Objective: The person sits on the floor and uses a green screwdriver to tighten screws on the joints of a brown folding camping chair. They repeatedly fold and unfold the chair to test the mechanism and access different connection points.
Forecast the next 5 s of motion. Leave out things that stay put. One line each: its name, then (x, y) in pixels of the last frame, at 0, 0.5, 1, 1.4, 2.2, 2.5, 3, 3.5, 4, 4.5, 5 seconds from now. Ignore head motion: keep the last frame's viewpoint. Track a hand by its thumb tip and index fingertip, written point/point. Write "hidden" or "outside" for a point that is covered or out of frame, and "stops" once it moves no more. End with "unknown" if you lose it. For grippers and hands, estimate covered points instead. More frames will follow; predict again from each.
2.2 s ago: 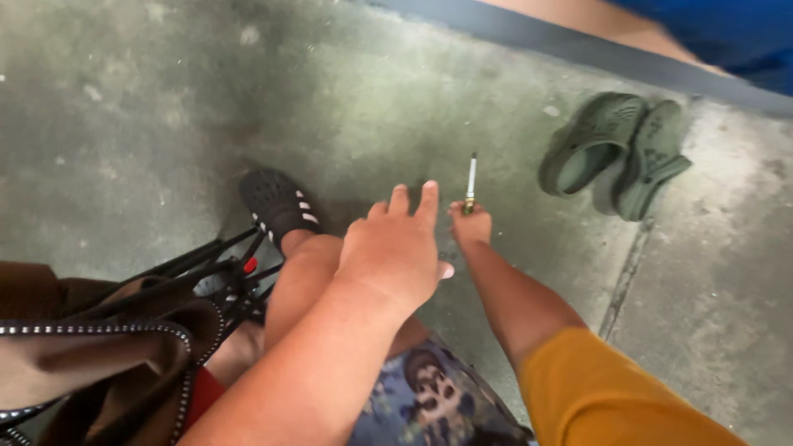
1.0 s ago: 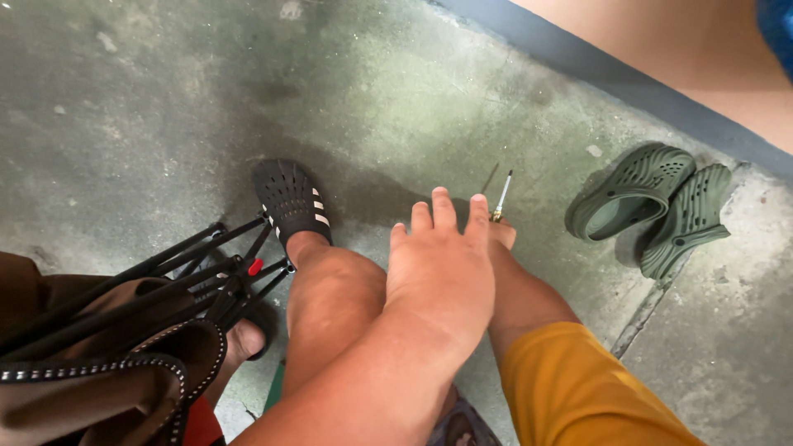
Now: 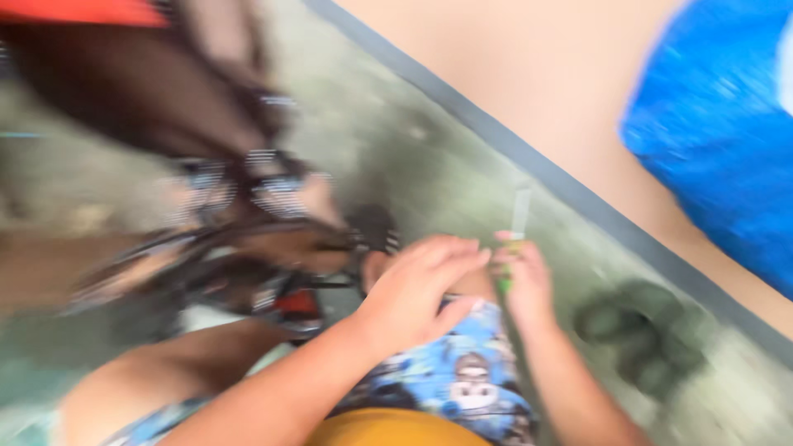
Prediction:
green-handled screwdriver: (514, 245) (407, 255) (452, 286) (360, 229) (284, 9) (369, 53) (337, 118) (322, 128) (318, 132) (319, 158) (355, 188)
brown folding camping chair: (217, 186) (217, 186) (217, 186) (238, 171) (167, 160) (169, 132) (169, 160) (206, 170) (217, 169) (214, 187) (167, 189)
left hand: (472, 304)/(481, 257) (254, 321)/(211, 306) (234, 295)/(167, 267) (110, 239)/(118, 178) (295, 215)/(260, 169) (306, 102)/(263, 52) (289, 128)/(272, 70) (167, 239)/(169, 218) (163, 224)/(208, 228) (169, 254)/(93, 255) (240, 112)/(197, 67)
right hand: (508, 259)/(502, 240) (411, 284)/(401, 241) (427, 308)/(423, 306) (311, 260)/(342, 247) (233, 30)/(252, 16) (334, 66)/(348, 63) (307, 145)/(313, 115) (305, 130)/(296, 129) (303, 132)/(295, 137) (295, 134)/(291, 143) (342, 202)/(337, 186)

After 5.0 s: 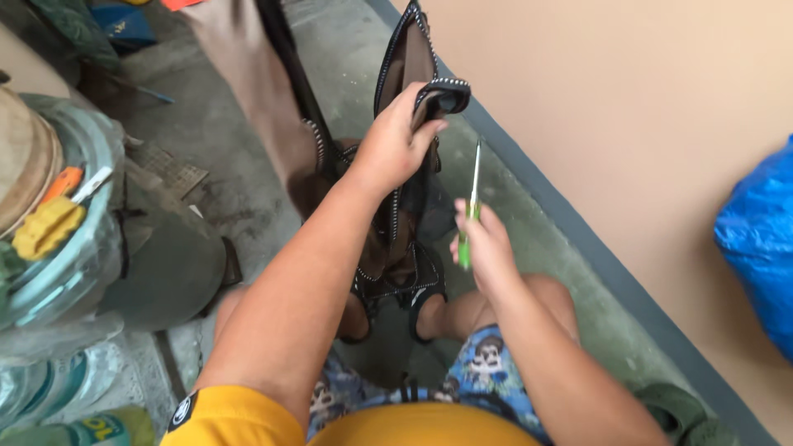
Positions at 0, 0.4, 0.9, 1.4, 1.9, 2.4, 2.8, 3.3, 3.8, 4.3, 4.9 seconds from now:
green-handled screwdriver: (472, 208) (480, 207) (473, 201) (473, 198) (475, 192) (471, 196) (470, 193) (471, 192) (473, 191) (469, 192) (461, 198)
brown folding camping chair: (353, 161) (353, 149) (352, 156) (351, 148) (347, 154) (342, 156) (341, 153) (340, 150) (343, 163) stops
left hand: (449, 126)/(442, 91) (451, 124)/(451, 95) (445, 129)/(449, 100) (439, 126)/(439, 95) (441, 122)/(443, 92) (438, 122)/(440, 95) (437, 120)/(439, 90) (438, 121)/(440, 90) (433, 121)/(432, 94) (429, 118)/(430, 86) (429, 125)/(430, 96)
right hand: (460, 215)/(455, 203) (478, 226)/(473, 201) (475, 216)/(459, 201) (488, 203)/(451, 204) (478, 203)/(460, 197) (486, 205)/(454, 202) (491, 199)/(452, 207) (491, 196)/(460, 213) (473, 203)/(471, 191) (483, 210)/(458, 214) (480, 225)/(449, 222)

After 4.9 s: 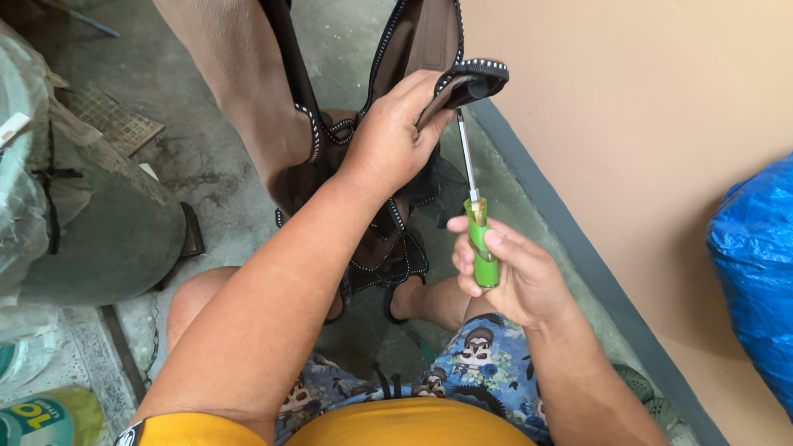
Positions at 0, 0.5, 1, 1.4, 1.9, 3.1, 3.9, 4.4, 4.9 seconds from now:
green-handled screwdriver: (475, 202) (493, 197) (489, 200) (487, 196) (482, 202) (469, 196) (479, 195) (485, 196) (472, 197)
brown folding camping chair: (337, 136) (337, 136) (337, 134) (333, 137) (335, 143) (322, 147) (322, 146) (327, 150) (327, 142)
left hand: (452, 112)/(460, 79) (453, 112)/(464, 77) (454, 113)/(465, 76) (452, 109)/(462, 74) (451, 112)/(459, 78) (443, 103)/(437, 71) (442, 107)/(440, 68) (443, 110)/(443, 70) (443, 113)/(447, 72)
right hand: (492, 236)/(456, 226) (477, 230)/(500, 198) (511, 210)/(472, 225) (482, 222)/(477, 203) (489, 227)/(461, 213) (490, 220)/(450, 217) (507, 212)/(463, 224) (482, 219)/(481, 198) (477, 232)/(464, 213)

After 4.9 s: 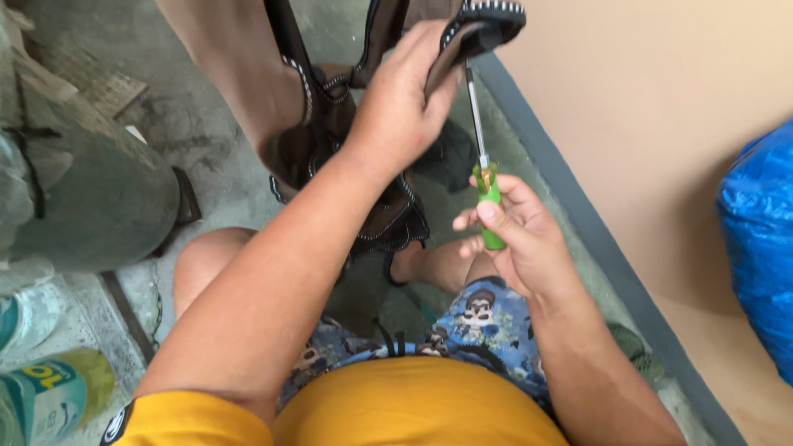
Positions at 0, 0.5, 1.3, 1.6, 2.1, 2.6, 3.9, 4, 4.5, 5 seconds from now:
green-handled screwdriver: (484, 167) (480, 172) (477, 179) (480, 175) (491, 168) (489, 174) (544, 95) (550, 115) (616, 245) (521, 314)
brown folding camping chair: (328, 105) (332, 102) (319, 99) (321, 101) (322, 103) (322, 100) (304, 116) (302, 120) (284, 227) (284, 227)
left hand: (457, 72)/(466, 23) (470, 70)/(445, 34) (466, 73)/(448, 38) (452, 75)/(454, 31) (461, 69)/(473, 16) (454, 77)/(477, 27) (461, 121)/(483, 39) (481, 140)/(501, 73) (583, 298)/(608, 281) (560, 300)/(569, 282)
right hand: (489, 205)/(474, 184) (503, 202)/(467, 191) (495, 222)/(478, 192) (508, 207)/(472, 191) (486, 206)/(496, 173) (491, 208)/(489, 184) (483, 108)/(486, 110) (493, 125)/(499, 127) (583, 234)/(592, 239) (508, 314)/(490, 321)

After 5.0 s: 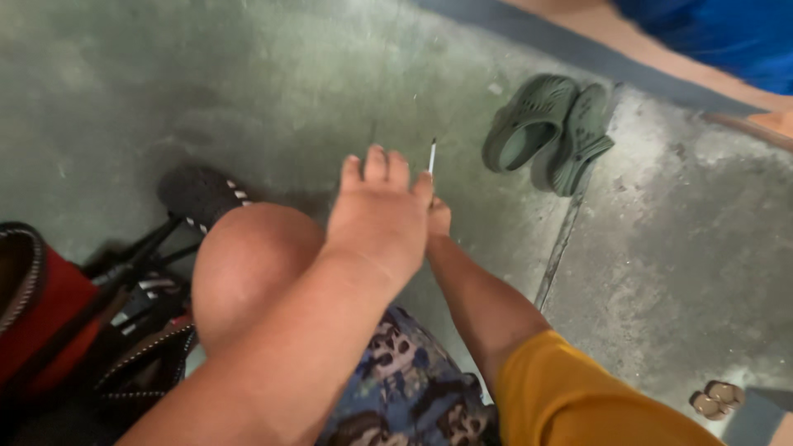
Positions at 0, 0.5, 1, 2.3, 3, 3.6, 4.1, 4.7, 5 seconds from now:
green-handled screwdriver: (431, 171) (432, 159) (429, 160) hidden (211, 429) hidden hidden outside outside
brown folding camping chair: (81, 334) (81, 334) (81, 334) (81, 334) (81, 334) outside outside outside outside
left hand: (418, 223)/(424, 171) (407, 184)/(401, 162) (402, 190)/(391, 159) (405, 225)/(415, 186) outside outside outside outside unknown
right hand: (417, 186)/(405, 204) (381, 156)/(388, 161) (347, 137)/(357, 143) (386, 230)/(389, 222) outside/(233, 430) unknown

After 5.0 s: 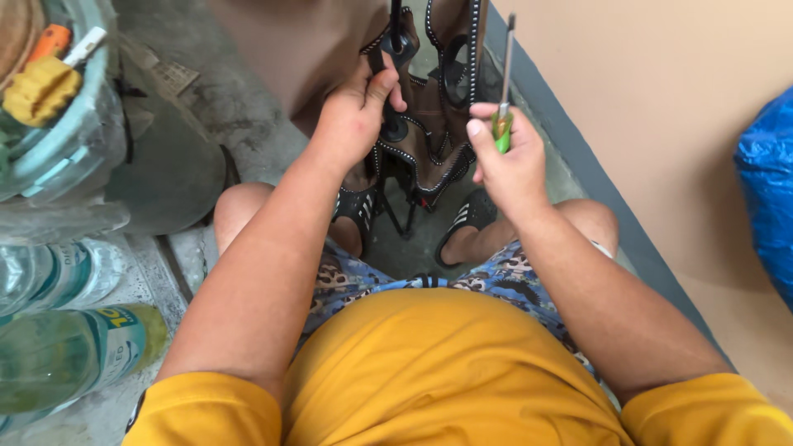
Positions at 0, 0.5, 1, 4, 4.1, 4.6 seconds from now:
green-handled screwdriver: (503, 115) (557, 69) outside (674, 108) (676, 104) (711, 133)
brown folding camping chair: (396, 74) (420, 70) (434, 72) hidden (446, 90) (460, 74)
left hand: (392, 75)/(396, 82) (423, 94)/(413, 113) (432, 98)/(426, 105) unknown
right hand: (472, 123)/(474, 112) (517, 59)/(541, 38) outside (660, 149)/(674, 89) (670, 145)/(677, 89) (718, 159)/(697, 121)

